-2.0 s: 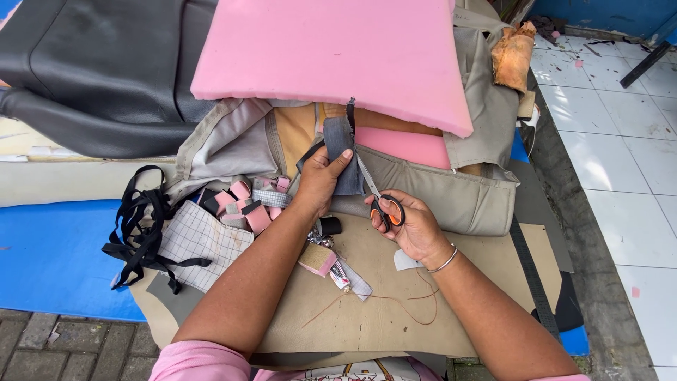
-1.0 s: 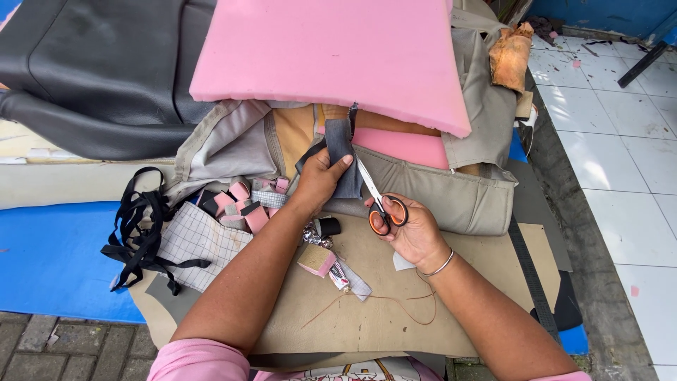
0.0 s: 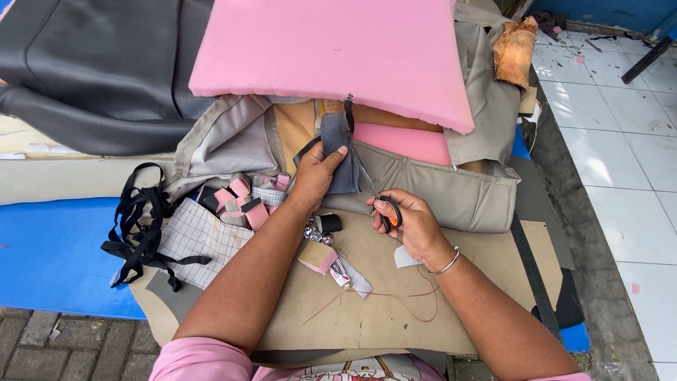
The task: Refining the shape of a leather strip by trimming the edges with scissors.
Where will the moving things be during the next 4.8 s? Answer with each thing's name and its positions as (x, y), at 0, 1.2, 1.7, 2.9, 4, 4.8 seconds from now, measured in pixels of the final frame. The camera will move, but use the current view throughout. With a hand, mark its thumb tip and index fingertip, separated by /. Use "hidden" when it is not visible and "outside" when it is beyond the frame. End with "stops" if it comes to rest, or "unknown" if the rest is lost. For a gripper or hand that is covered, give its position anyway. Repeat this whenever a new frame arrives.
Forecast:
dark gray leather strip: (335, 148) (338, 154) (336, 152) (346, 155) (349, 144) (349, 152)
black and orange scissors: (381, 201) (375, 202) (382, 196) (385, 195) (396, 176) (383, 207)
left hand: (343, 146)/(341, 146) (352, 155)/(352, 159) (348, 152)/(347, 145) (370, 178)/(374, 174) (355, 156)/(358, 153) (371, 172)/(353, 152)
right hand: (376, 201)/(371, 200) (370, 205)/(368, 201) (388, 191)/(375, 194) (377, 198)/(375, 195) (403, 192)/(402, 177) (382, 168)/(383, 159)

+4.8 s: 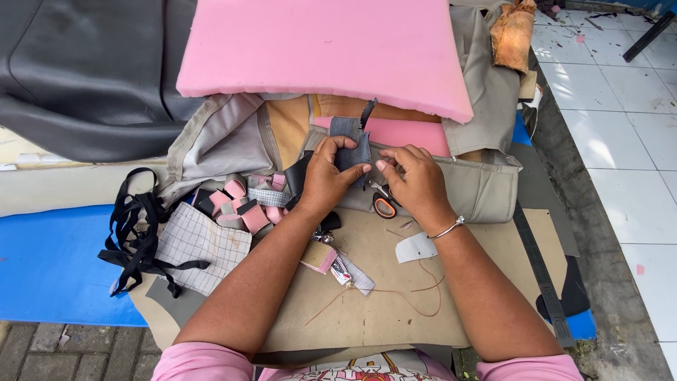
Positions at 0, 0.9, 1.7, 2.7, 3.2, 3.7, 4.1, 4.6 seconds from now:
left hand: (370, 168)/(351, 148) (370, 173)/(360, 151) stops
right hand: (381, 163)/(381, 154) (382, 166)/(378, 157) (382, 163)/(383, 163) (398, 159)/(395, 162) (379, 163)/(381, 161) (390, 158)/(394, 164) (393, 158)/(392, 161) (398, 157)/(397, 163)

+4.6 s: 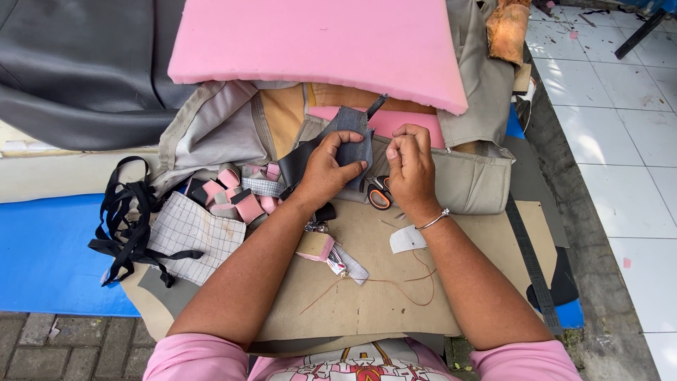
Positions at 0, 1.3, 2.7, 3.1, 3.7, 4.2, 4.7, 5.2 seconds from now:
left hand: (364, 166)/(360, 139) (365, 160)/(368, 142) (340, 140)/(372, 145) (347, 156)/(373, 143) (339, 155)/(368, 138) (343, 159)/(374, 143) (343, 159)/(375, 143) (363, 167)/(377, 144)
right hand: (393, 146)/(393, 152) (381, 156)/(390, 133) (350, 175)/(353, 147) (364, 158)/(364, 158) (414, 134)/(403, 149) (392, 138)/(393, 138) (424, 128)/(417, 145) (382, 157)/(397, 135)

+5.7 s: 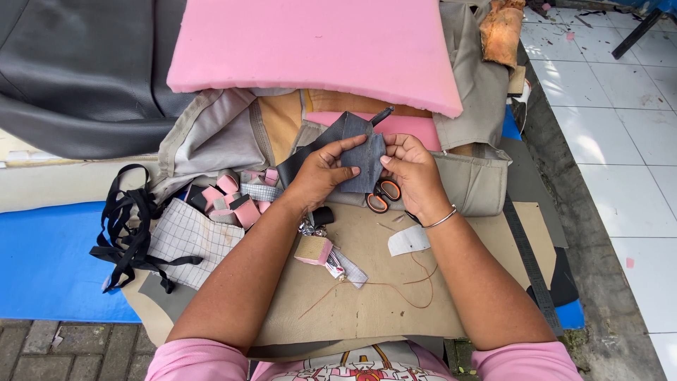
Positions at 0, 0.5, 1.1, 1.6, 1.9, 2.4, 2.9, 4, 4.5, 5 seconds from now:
dark gray leather strip: (354, 153) (351, 150) (352, 151) (352, 150) (351, 149) (353, 149) (357, 150) (332, 122) (344, 117) (352, 120)
black and orange scissors: (381, 194) (381, 194) (381, 194) (381, 194) (381, 194) (381, 194) (381, 194) (373, 186) (371, 188) (382, 154)
left hand: (363, 175)/(366, 138) (359, 164)/(357, 127) (358, 162)/(356, 130) (362, 169)/(358, 133) (365, 166)/(360, 139) (361, 161)/(357, 154) (354, 152)/(353, 138) (330, 145)/(318, 111) (341, 141)/(327, 109) (349, 140)/(337, 104)
right hand: (380, 158)/(383, 139) (374, 162)/(382, 146) (375, 163)/(385, 154) (372, 169)/(372, 135) (374, 160)/(372, 148) (375, 157)/(372, 159) (372, 158)/(377, 137) (398, 200)/(391, 188) (375, 213)/(367, 205) (374, 182)/(367, 179)

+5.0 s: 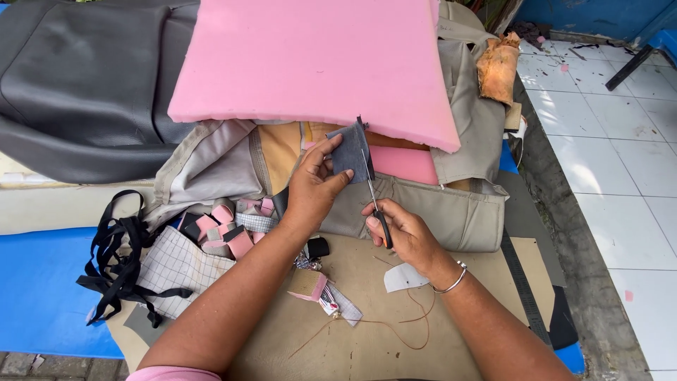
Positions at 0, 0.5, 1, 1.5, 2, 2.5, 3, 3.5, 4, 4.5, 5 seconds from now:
dark gray leather strip: (349, 155) (349, 162) (351, 164) (352, 166) (353, 167) (355, 171) (357, 173) (359, 178) (363, 180) (366, 184) (367, 187)
left hand: (346, 174)/(335, 139) (347, 185)/(337, 150) (351, 187)/(340, 152) (357, 188)/(342, 153) (355, 190)/(343, 154) (358, 192)/(350, 159) (359, 197)/(353, 163) (362, 200)/(357, 166) (365, 204)/(363, 169) (369, 212)/(371, 178) (369, 213)/(372, 179)
right hand: (369, 219)/(363, 215) (372, 217)/(364, 217) (374, 221)/(364, 220) (374, 221)/(364, 220) (378, 220)/(368, 219) (376, 218)/(367, 218) (378, 217)/(368, 217) (380, 217)/(371, 217) (380, 216)/(371, 217) (385, 211)/(375, 217) (385, 212)/(378, 219)

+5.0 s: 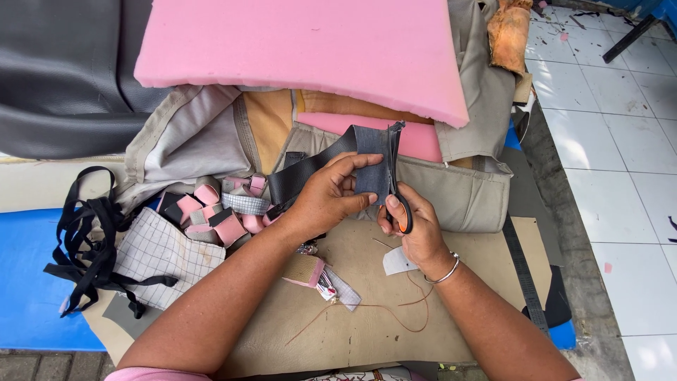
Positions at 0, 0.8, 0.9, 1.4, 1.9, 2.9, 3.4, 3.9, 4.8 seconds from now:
left hand: (370, 196)/(375, 158) (362, 165)/(367, 151) (358, 162)/(357, 144) (361, 168)/(360, 148) (363, 173)/(362, 153) (362, 175)/(354, 131) (365, 181)/(358, 136) (369, 182)/(361, 138) (356, 175)/(348, 131)
right hand: (388, 195)/(380, 202) (380, 205)/(372, 205) (374, 209)/(368, 207) (378, 208)/(368, 208) (380, 205)/(376, 214) (383, 201)/(373, 205) (385, 198)/(376, 207) (389, 198)/(382, 206) (385, 195)/(381, 180)

